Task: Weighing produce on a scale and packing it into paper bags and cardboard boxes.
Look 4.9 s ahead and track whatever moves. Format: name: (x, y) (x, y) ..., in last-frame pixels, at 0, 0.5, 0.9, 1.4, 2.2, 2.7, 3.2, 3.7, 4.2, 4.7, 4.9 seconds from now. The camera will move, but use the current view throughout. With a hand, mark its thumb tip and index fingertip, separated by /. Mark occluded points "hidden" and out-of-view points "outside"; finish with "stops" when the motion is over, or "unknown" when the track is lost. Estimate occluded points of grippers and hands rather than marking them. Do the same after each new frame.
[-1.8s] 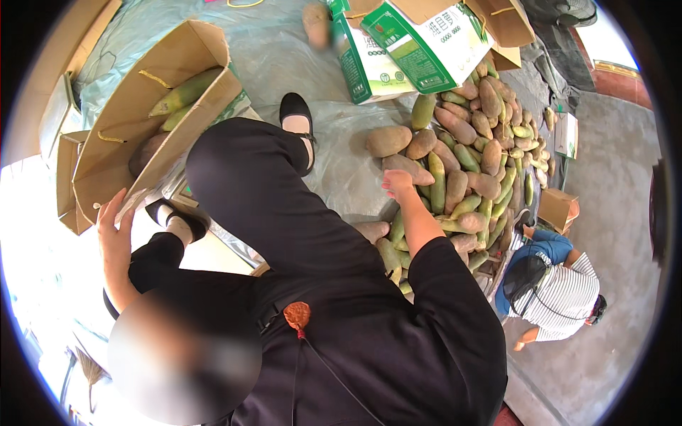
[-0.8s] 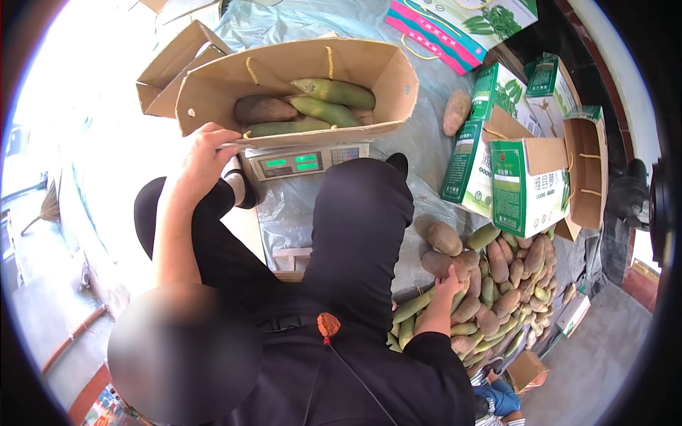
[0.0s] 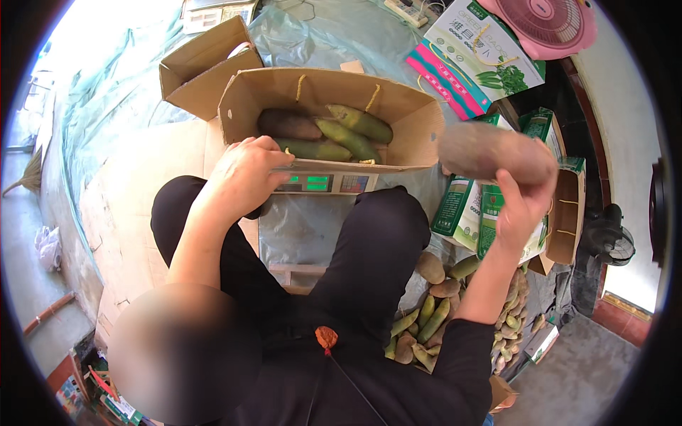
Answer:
large brown radish: (496, 152) (350, 125) (303, 138) (316, 134) stops
small brown radish: hidden hidden hidden hidden hidden hidden hidden hidden (490, 172) (386, 140) (386, 140)
left hand: (279, 174)/(288, 157) (283, 169)/(288, 154) (286, 166)/(287, 154) (282, 161)/(287, 147) (282, 153)/(293, 137) (278, 153)/(288, 137) (276, 155)/(287, 137) (288, 157)/(292, 141) (284, 162)/(289, 145) (276, 161)/(287, 142) (274, 160)/(285, 141)
right hand: (497, 171)/(532, 142) (351, 136)/(343, 98) (321, 152)/(302, 130) (336, 108)/(327, 81) (361, 281)/(362, 275) (386, 280)/(389, 276) (391, 268)/(400, 268) (397, 260)/(402, 258) (475, 182)/(500, 164) (448, 180)/(460, 165) (429, 230)/(437, 220)

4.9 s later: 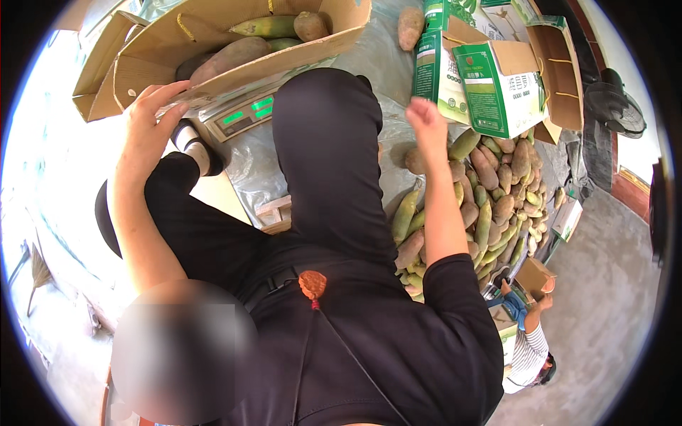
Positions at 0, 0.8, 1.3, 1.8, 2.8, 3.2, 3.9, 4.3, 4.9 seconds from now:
cardboard box with yellow rope handles: (243, 51) (243, 51) (243, 51) (243, 51) (243, 51) (243, 51) (230, 42) (246, 38) (246, 32)
tapered brown radish: hidden hidden hidden (446, 36) (264, 42) stops
left hand: (181, 108)/(186, 83) (186, 94)/(187, 76) (188, 102)/(187, 86) (190, 105)/(189, 88) (187, 102)/(184, 85) (186, 102)/(186, 84) (168, 88)/(163, 71) (104, 91)/(93, 78) (126, 81)/(115, 79)
right hand: (406, 113)/(411, 100) (379, 156)/(386, 148) (398, 135)/(401, 125) (437, 50)/(474, 21) (391, 6)/outside (420, 79)/(421, 70) outside outside outside

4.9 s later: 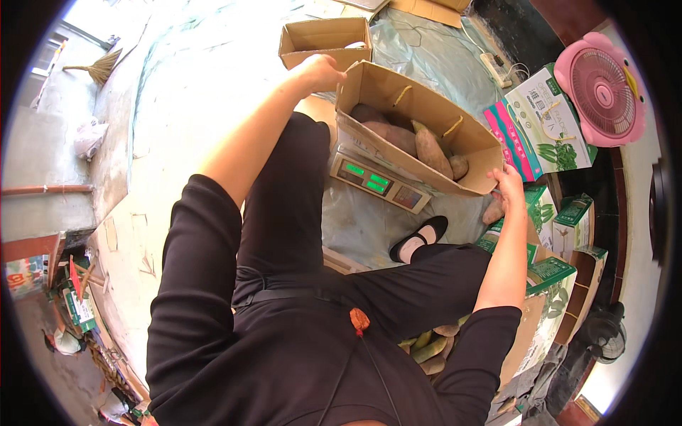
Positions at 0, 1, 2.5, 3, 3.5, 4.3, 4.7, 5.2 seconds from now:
cardboard box with yellow rope handles: (418, 130) (391, 112) (209, 227) (218, 228) (185, 248) (186, 235) stops
cardboard box with yellow rope handles: (541, 311) (541, 311) (541, 311) (541, 311) (541, 311) (541, 311) (522, 317) (576, 243)
left hand: (346, 77)/(335, 64) (304, 96)/(298, 92) (230, 166)/(225, 153) (277, 218)/(276, 204) (253, 239)/(259, 229) (332, 90)/(340, 83) (444, 139)/(450, 134) (408, 115)/(412, 111)
right hand: (494, 168)/(495, 162) (488, 119)/(493, 120) (334, 109)/(333, 98) (439, 152)/(440, 142) (416, 158)/(416, 145) (507, 311)/(497, 300) (524, 345)/(523, 332) (562, 279)/(568, 274)

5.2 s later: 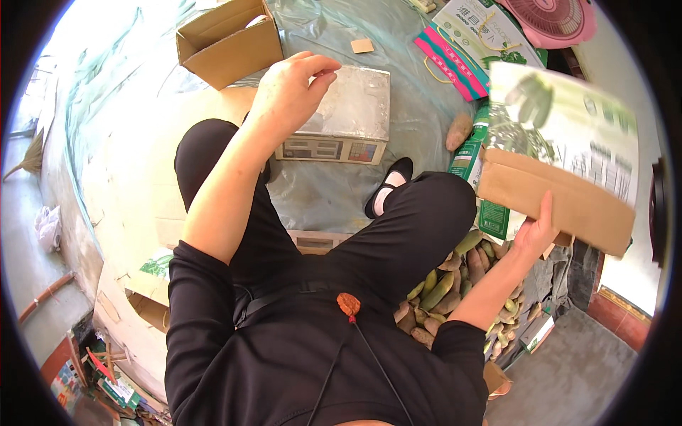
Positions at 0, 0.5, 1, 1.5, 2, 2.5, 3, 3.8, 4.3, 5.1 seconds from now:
cardboard box with yellow rope handles: (558, 158) (382, 55) (356, 70) (366, 76) (356, 81) (351, 85) stops
small green radish: hidden hidden hidden hidden (409, 236) (427, 216) (449, 192) (363, 97) hidden hidden
left hand: (329, 74)/(332, 68) (309, 46)/(313, 33) (316, 58)/(321, 48) (316, 93)/(322, 73) (299, 98)/(315, 76) (289, 112)/(297, 105) (298, 113)/(315, 103) (300, 112)/(318, 105) (301, 108)/(316, 101) (300, 109)/(312, 100)
right hand: (551, 194)/(556, 186) (403, 94)/(405, 86) (375, 111)/(373, 104) (436, 106)/(433, 89) (415, 221)/(420, 212) (405, 235)/(405, 231) (436, 197)/(447, 184) (369, 111)/(356, 86) (462, 128)/(464, 111) (380, 252)/(379, 241)

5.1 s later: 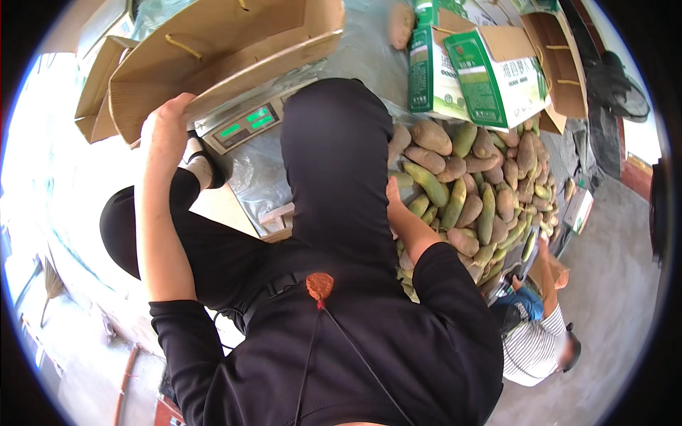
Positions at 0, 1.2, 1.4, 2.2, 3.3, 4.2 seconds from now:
long green radish: hidden (461, 37) outside (267, 47) stops
left hand: (183, 117)/(191, 98) (189, 122)/(201, 106) (191, 121)/(199, 108) (185, 116)/(200, 99) (189, 121)/(203, 105) (198, 131)/(210, 117)
right hand: (378, 188)/(372, 177) (459, 50)/(490, 23) outside (408, 86)/(411, 75) (392, 148)/(393, 151) (250, 63)/(236, 33)

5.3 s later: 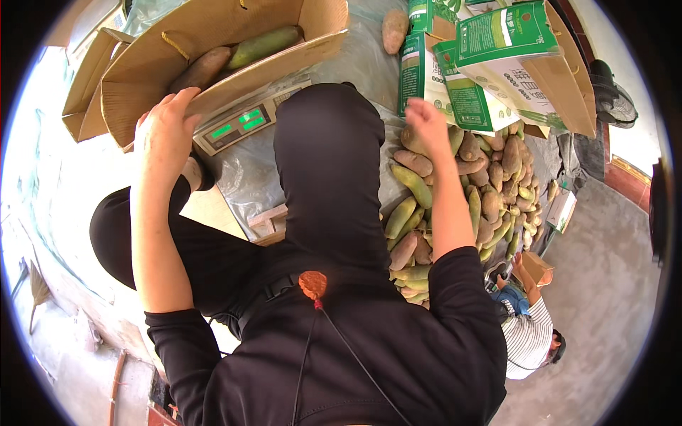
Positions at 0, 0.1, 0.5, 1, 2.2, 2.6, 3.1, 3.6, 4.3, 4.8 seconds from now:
yellow-green radish: (412, 184) (412, 184) (411, 182) (419, 193) (438, 29) (294, 15) (263, 53) stops
left hand: (193, 115)/(193, 89) (195, 112)/(194, 87) (191, 115)/(189, 91) (193, 117)/(191, 99) (188, 124)/(190, 103) (190, 121)/(191, 99) (183, 126)/(184, 99) (185, 115)/(188, 89) (210, 124)/(200, 109) (214, 122)/(206, 106)
right hand: (407, 112)/(408, 102) (400, 146)/(402, 139) (396, 179)/(399, 165) (391, 182)/(389, 177) (471, 42)/(497, 20) (276, 19)/outside (407, 73)/(407, 62) (415, 170)/(421, 168) (391, 172)/(396, 172) (377, 165)/(378, 160)

